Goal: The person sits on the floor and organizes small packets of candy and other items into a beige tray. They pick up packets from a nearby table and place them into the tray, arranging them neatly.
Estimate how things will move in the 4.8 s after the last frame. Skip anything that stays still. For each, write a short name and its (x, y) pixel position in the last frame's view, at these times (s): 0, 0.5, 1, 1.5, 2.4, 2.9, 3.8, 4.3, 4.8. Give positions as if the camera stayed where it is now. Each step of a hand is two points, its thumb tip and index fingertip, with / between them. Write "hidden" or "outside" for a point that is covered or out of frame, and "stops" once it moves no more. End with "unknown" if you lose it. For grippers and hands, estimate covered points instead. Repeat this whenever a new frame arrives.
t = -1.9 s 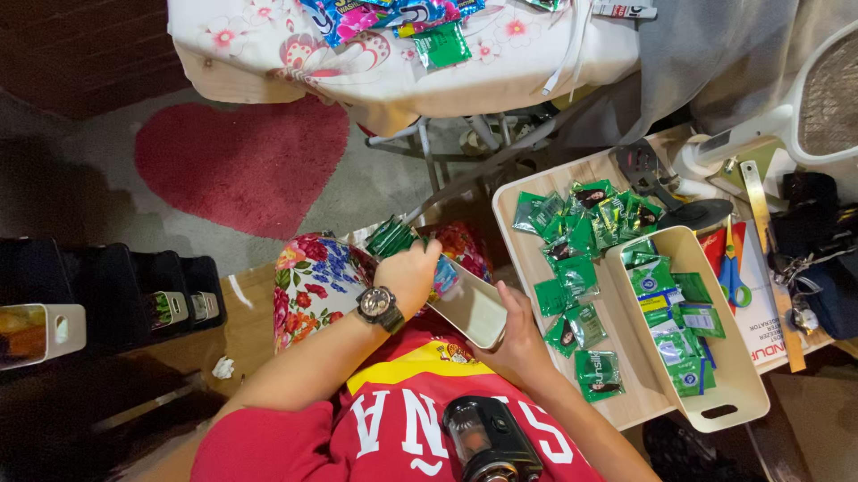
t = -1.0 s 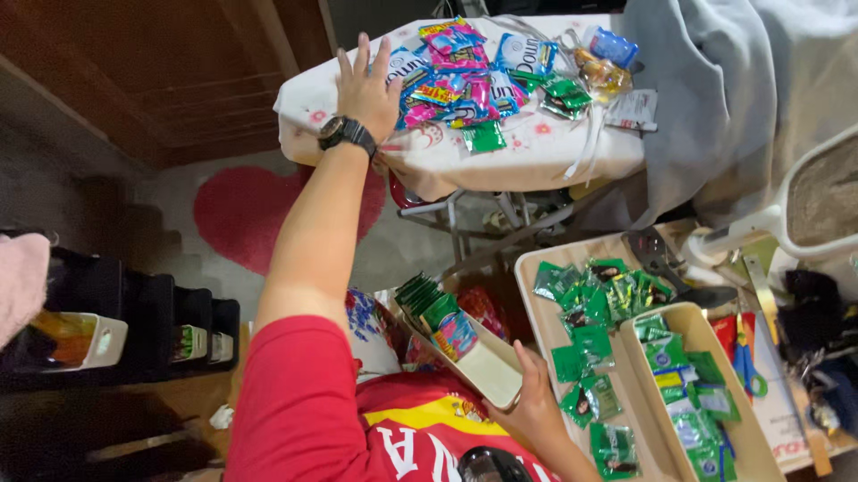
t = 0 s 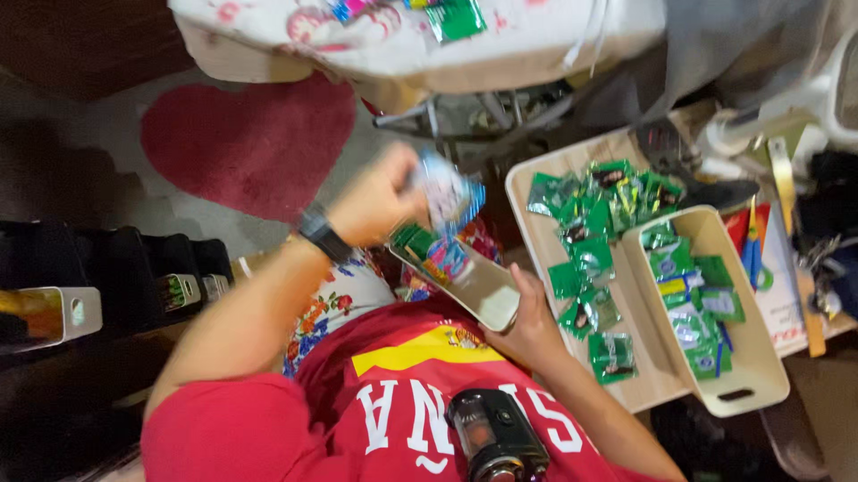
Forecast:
blue and white Downy sachet: (446, 195) (457, 258) (460, 262) (453, 269) (459, 273) hidden hidden hidden hidden
pink and blue sachet: hidden hidden hidden outside (327, 14) (461, 261) hidden hidden (447, 274)
left hand: (424, 192)/(415, 168) (443, 262)/(437, 248) (442, 267)/(441, 269) (393, 17)/outside (334, 26)/outside (452, 263)/(451, 243) (457, 298)/(457, 296) (450, 284)/(453, 282) outside
right hand: (483, 324)/(517, 265) (481, 326)/(516, 266) (480, 330)/(501, 275) (483, 330)/(507, 275) (487, 327)/(508, 272) (484, 327)/(523, 263) (481, 334)/(499, 278) (484, 332)/(507, 274) (483, 331)/(507, 273)

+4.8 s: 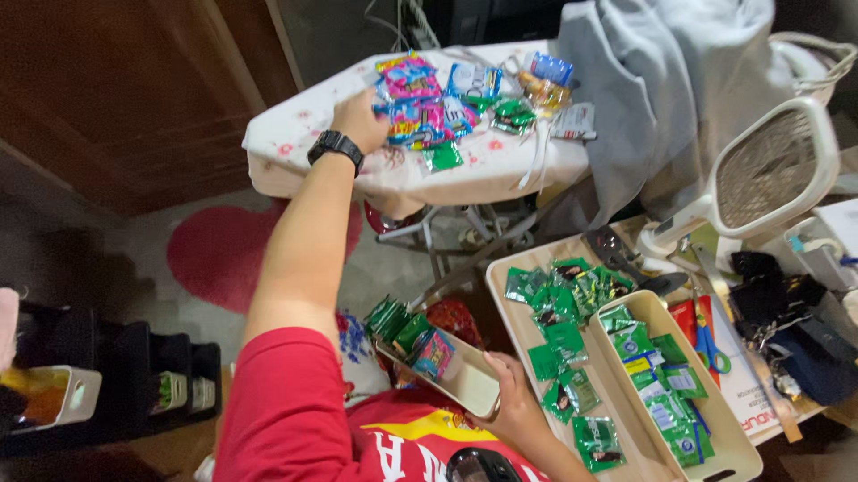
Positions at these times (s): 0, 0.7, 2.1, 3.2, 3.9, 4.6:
pink and blue sachet with yellow label: (399, 120) (376, 118) (448, 348) (448, 352) hidden hidden
pink and blue sachet with yellow label: (424, 123) (424, 123) (424, 123) (404, 126) (451, 353) (446, 352)
left hand: (388, 117)/(385, 99) (375, 120)/(368, 97) (451, 323)/(444, 313) (407, 127)/(380, 93) (440, 359)/(453, 359) (434, 352)/(433, 354)

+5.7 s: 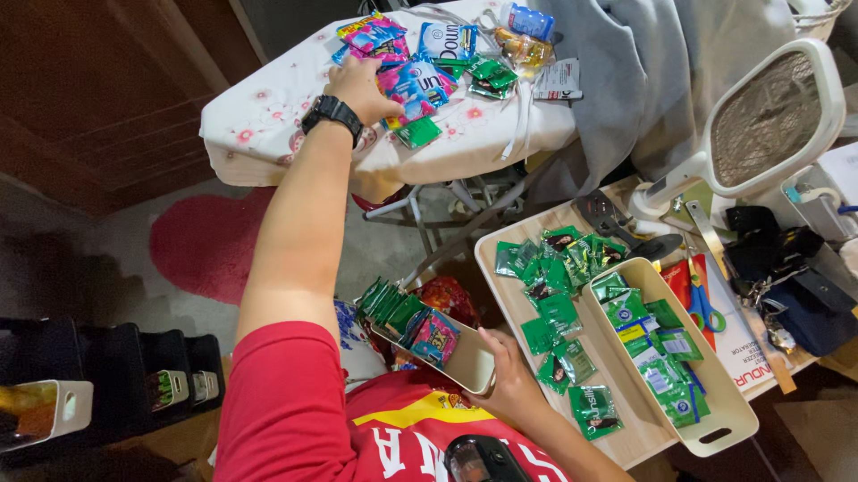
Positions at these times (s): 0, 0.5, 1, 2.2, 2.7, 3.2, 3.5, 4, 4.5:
pink and blue sachet with yellow label: (398, 94) (354, 107) (440, 339) hidden (439, 343) (438, 341) (444, 337) hidden hidden
blue and white Downy sachet: (432, 86) (432, 86) (432, 86) (432, 86) (423, 90) (419, 86) (413, 68) (441, 212) (468, 357)
left hand: (399, 114)/(374, 67) (348, 119)/(343, 92) (426, 351)/(444, 340) (470, 361)/(459, 357) (422, 108)/(413, 82) (414, 109)/(401, 50) (410, 52)/(403, 32) (439, 356)/(441, 352) (453, 390)/(453, 384)

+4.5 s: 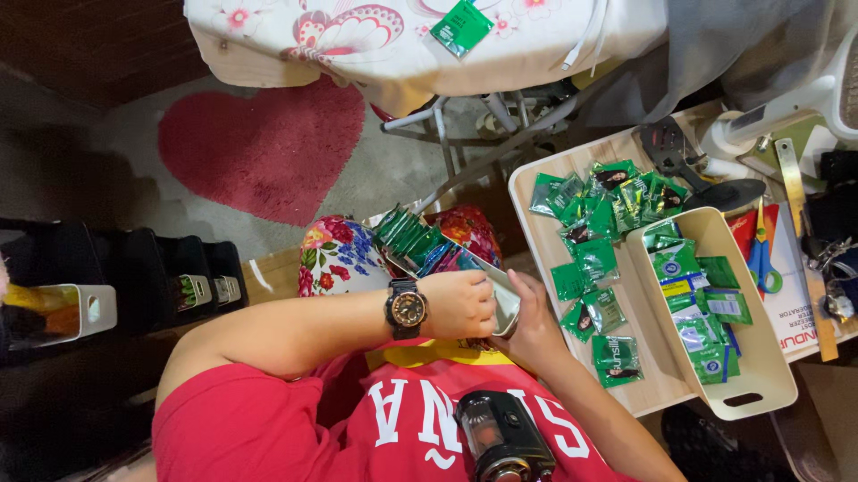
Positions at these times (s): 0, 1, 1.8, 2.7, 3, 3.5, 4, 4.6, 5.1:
blue and white Downy sachet: (501, 295) (498, 305) hidden (475, 283) (474, 288) (468, 289) (470, 275) hidden hidden
pink and blue sachet with yellow label: hidden hidden hidden outside outside outside (417, 87) (481, 275) (476, 271)
left hand: (478, 324)/(478, 318) (469, 306)/(464, 303) (473, 302)/(477, 300) outside outside outside (408, 85)/(417, 79) (486, 275)/(486, 270) (475, 277)/(469, 259)

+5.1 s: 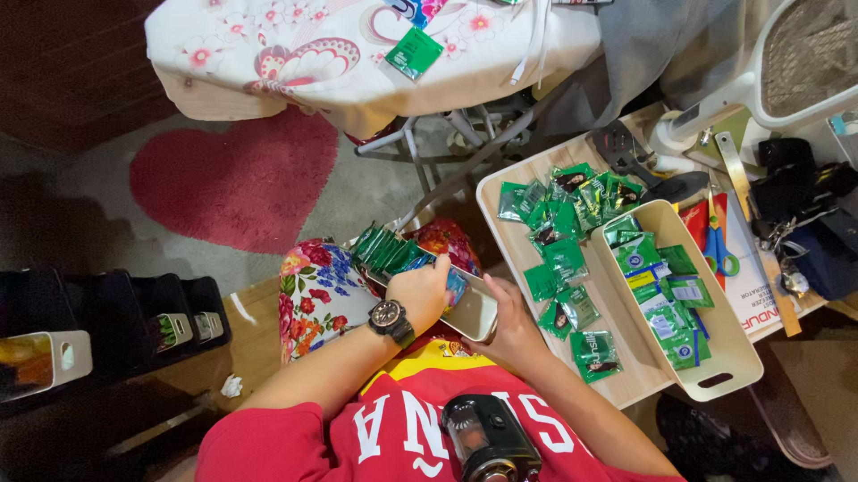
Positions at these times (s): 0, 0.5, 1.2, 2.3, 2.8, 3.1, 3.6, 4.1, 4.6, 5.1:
pink and blue 3X sachet: (418, 9) (418, 9) outside (459, 205) (468, 291) (462, 293) (459, 294) stops
left hand: (452, 289)/(445, 273) (456, 322)/(454, 317) outside unknown
right hand: (467, 342)/(488, 277) (468, 343)/(489, 279) (471, 343)/(493, 277) (470, 346)/(492, 277) (469, 343)/(501, 273) (467, 345)/(499, 275) (470, 346)/(500, 275) (472, 348)/(502, 279) (472, 344)/(505, 273) (493, 298)/(496, 265)

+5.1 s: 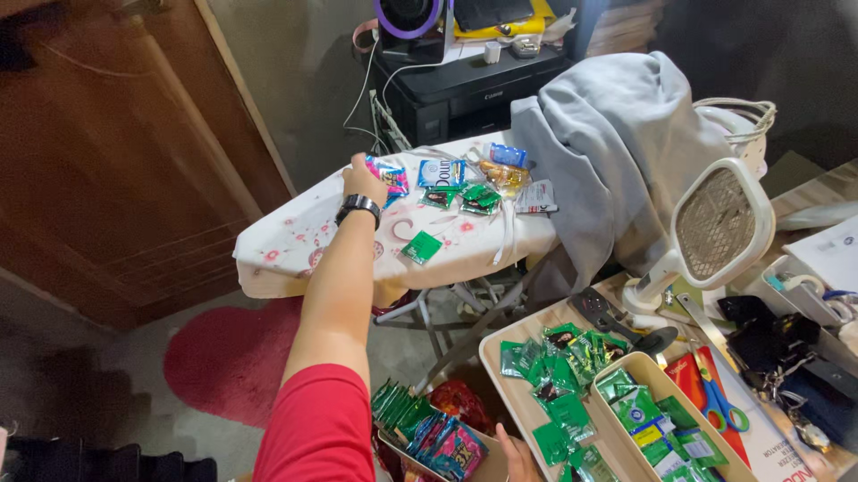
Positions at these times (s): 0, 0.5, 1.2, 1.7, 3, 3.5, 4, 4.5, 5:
pink and blue 3X sachet: (389, 181) (346, 224) (431, 333) (468, 438) (455, 447) stops
blue and white Downy sachet: (382, 188) (382, 188) (382, 188) (382, 188) (382, 188) (382, 188) (378, 180) (380, 199) (479, 411)
left hand: (386, 179)/(362, 155) (349, 208)/(331, 196) (415, 332)/(415, 313) (466, 450)/(465, 434) (488, 420)/(483, 419) (362, 187)/(340, 165) (363, 182)/(355, 177) (368, 200)/(365, 194) (462, 434)/(481, 418)
right hand: (502, 459)/(500, 420) (499, 479)/(502, 427) outside/(504, 431) outside/(504, 428) outside/(502, 431) outside/(506, 426) outside/(505, 427) stops

